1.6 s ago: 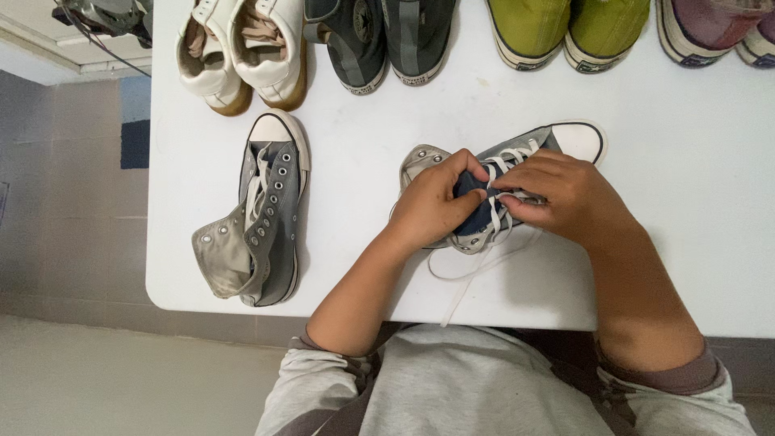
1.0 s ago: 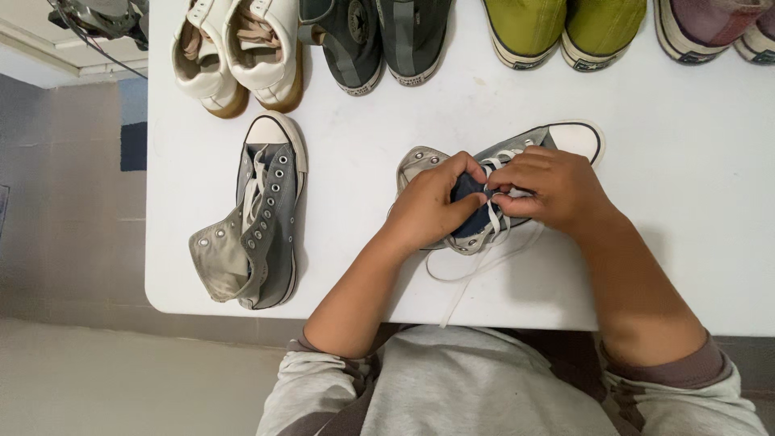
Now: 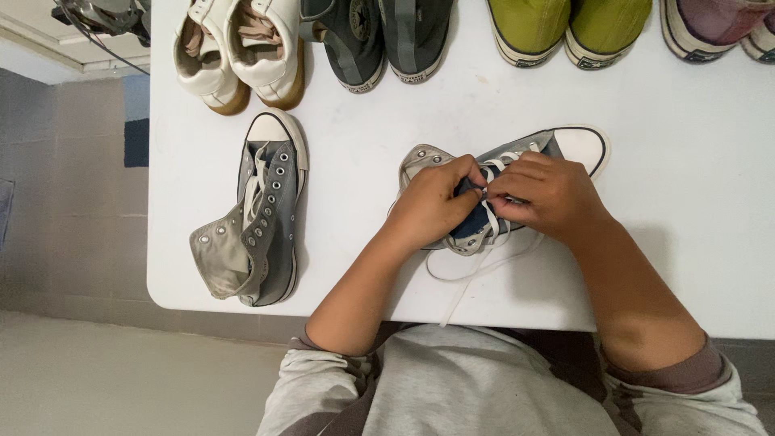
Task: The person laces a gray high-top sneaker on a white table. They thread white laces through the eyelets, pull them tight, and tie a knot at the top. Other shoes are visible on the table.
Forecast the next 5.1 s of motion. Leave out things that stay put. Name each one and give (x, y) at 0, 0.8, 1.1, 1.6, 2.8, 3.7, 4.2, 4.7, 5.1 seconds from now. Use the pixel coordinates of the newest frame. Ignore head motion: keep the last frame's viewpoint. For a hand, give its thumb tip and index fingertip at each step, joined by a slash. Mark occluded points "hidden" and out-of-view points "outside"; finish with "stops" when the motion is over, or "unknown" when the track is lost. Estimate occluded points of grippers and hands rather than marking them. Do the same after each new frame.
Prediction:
left hand: (476, 195)/(478, 185) (476, 191)/(479, 184) (476, 190)/(478, 185) (473, 186)/(484, 185) (474, 203)/(474, 189) (475, 203)/(474, 189) (475, 204)/(473, 190) (475, 205)/(474, 194) (471, 208)/(469, 199)
right hand: (495, 199)/(498, 193) (496, 207)/(496, 192) (496, 207)/(496, 191) (493, 209)/(502, 191) (490, 207)/(491, 191) (492, 213)/(503, 202) (491, 211)/(506, 201) (494, 210)/(509, 207) (486, 213)/(504, 211)

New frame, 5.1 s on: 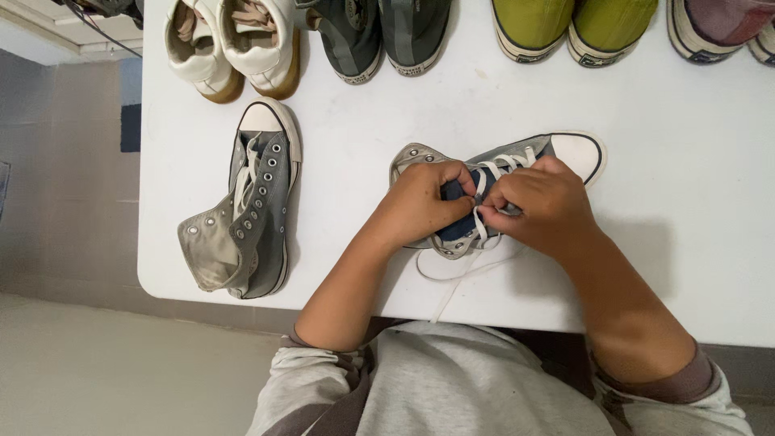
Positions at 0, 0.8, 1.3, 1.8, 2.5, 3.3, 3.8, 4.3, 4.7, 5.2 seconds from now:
gray high-top sneaker with navy tongue: (492, 191) (492, 191) (486, 195) (490, 191) (483, 195) (485, 182) (483, 186) (522, 195) (522, 188) (515, 184)
white shoelace: (481, 213) (482, 209) (485, 207) (482, 193) (483, 190) (482, 180) (482, 186) (534, 174) (537, 172) (529, 163)
left hand: (469, 205)/(467, 196) (477, 206)/(468, 191) (476, 210)/(466, 192) (480, 204)/(472, 184) (428, 153)/(437, 155) (262, 118)/(281, 121) (355, 113)/(337, 123) (520, 203)/(511, 184) (488, 190)/(494, 188) (488, 195)/(497, 180)
right hand: (483, 210)/(502, 210) (489, 207)/(491, 191) (489, 184)/(487, 177) outside (559, 174)/(558, 163) (513, 215)/(529, 201) (520, 215)/(531, 198) (553, 185)/(555, 172) (558, 203)/(556, 191) (531, 184)/(531, 173)

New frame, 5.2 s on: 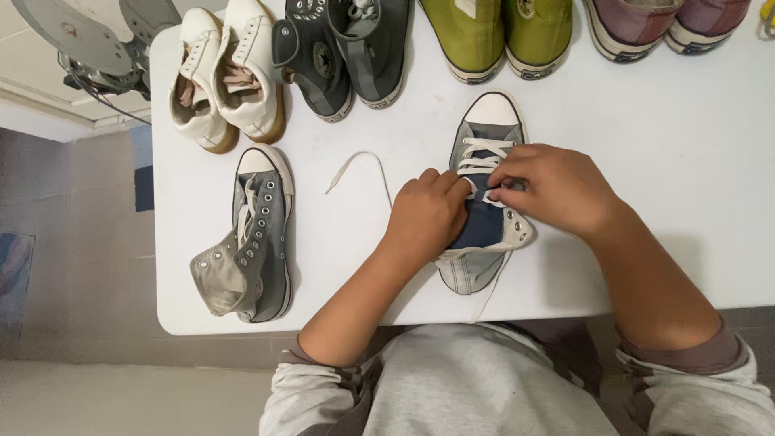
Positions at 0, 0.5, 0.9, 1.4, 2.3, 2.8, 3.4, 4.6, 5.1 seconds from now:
left hand: (461, 207)/(466, 192) (467, 202)/(467, 199) (465, 204)/(471, 197) (462, 216)/(468, 212) (457, 214)/(466, 205) (454, 220)/(461, 211) (458, 204)/(458, 202) (453, 216)/(455, 216) (442, 222)/(450, 217)
right hand: (498, 192)/(497, 182) (495, 203)/(498, 194) (493, 206)/(498, 194) (497, 213)/(497, 206) (510, 177)/(511, 171) (498, 185)/(500, 174) (494, 196)/(492, 183) (482, 210)/(485, 208) (500, 178)/(506, 171)

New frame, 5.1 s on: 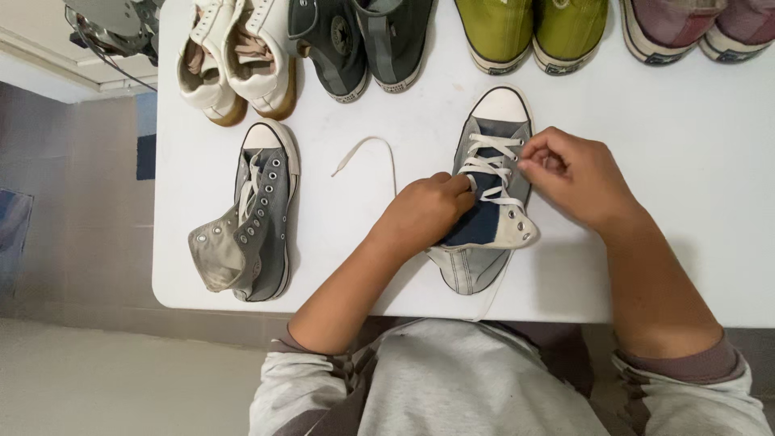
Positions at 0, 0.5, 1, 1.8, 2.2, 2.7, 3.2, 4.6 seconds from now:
left hand: (454, 211)/(462, 207) (460, 208)/(460, 205) (463, 208)/(467, 197) (470, 206)/(467, 198) (466, 203)/(466, 198) (469, 203)/(469, 197) (462, 204)/(463, 199) (460, 216)/(460, 209)
right hand: (517, 171)/(524, 165) (498, 179)/(499, 166) (510, 174)/(513, 164) (513, 178)/(515, 167) (499, 190)/(494, 180) (492, 200)/(496, 191) (493, 203)/(499, 197) (500, 190)/(513, 174)

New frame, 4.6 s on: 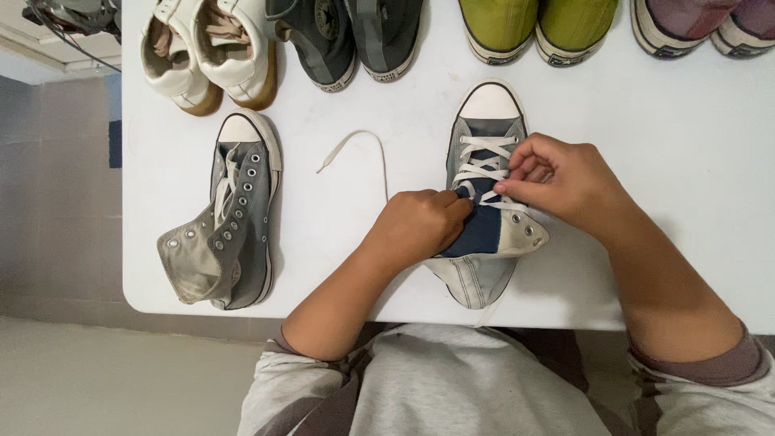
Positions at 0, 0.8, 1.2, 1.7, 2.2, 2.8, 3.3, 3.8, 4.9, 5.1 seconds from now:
left hand: (460, 217)/(461, 211) (466, 213)/(458, 209) (469, 213)/(466, 204) (488, 201)/(485, 204) (452, 214)/(454, 208) (456, 202)/(455, 201) (454, 205)/(458, 200) (449, 210)/(453, 207) (441, 213)/(453, 198) (439, 218)/(454, 205)
right hand: (502, 191)/(515, 174) (497, 200)/(499, 181) (513, 204)/(522, 186) (515, 202)/(529, 184) (491, 205)/(490, 193) (482, 207)/(486, 200) (486, 208)/(492, 199) (486, 211)/(490, 201) (499, 205)/(521, 193) (505, 203)/(530, 189)

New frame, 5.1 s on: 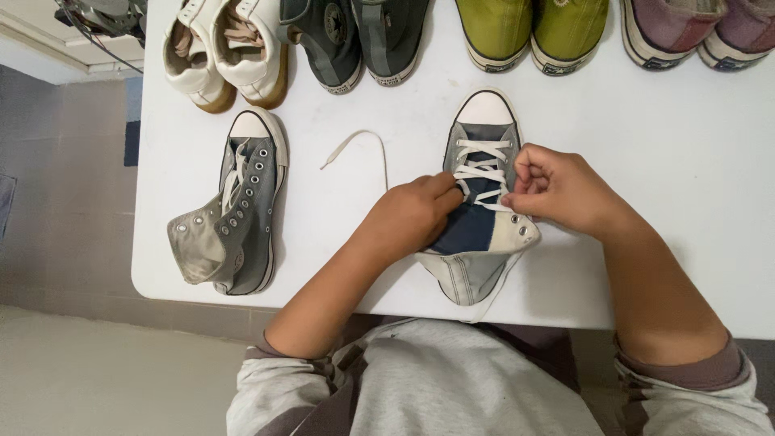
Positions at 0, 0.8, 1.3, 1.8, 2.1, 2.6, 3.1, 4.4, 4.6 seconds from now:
gray high-top sneaker with navy tongue: (478, 199) (477, 205) (476, 204) (476, 212) (482, 217) stops
white shoelace: (483, 176) (474, 183) (473, 179) (464, 189) (459, 179) (463, 153) (477, 167) (498, 198) (498, 196)
left hand: (443, 213)/(458, 199) (433, 223)/(444, 194) (440, 216)/(442, 188) (439, 210)/(450, 189) (420, 173)/(435, 159) (449, 169)/(453, 127) (424, 179)/(411, 178) (487, 189)/(497, 174) (484, 189)/(492, 172)
right hand: (506, 201)/(531, 187) (473, 255)/(458, 225) (485, 237)/(470, 229) (477, 210)/(470, 184) (468, 201)/(462, 192) (468, 172)/(461, 156) (514, 161)/(515, 153) (507, 174)/(493, 157) (497, 165)/(492, 171)

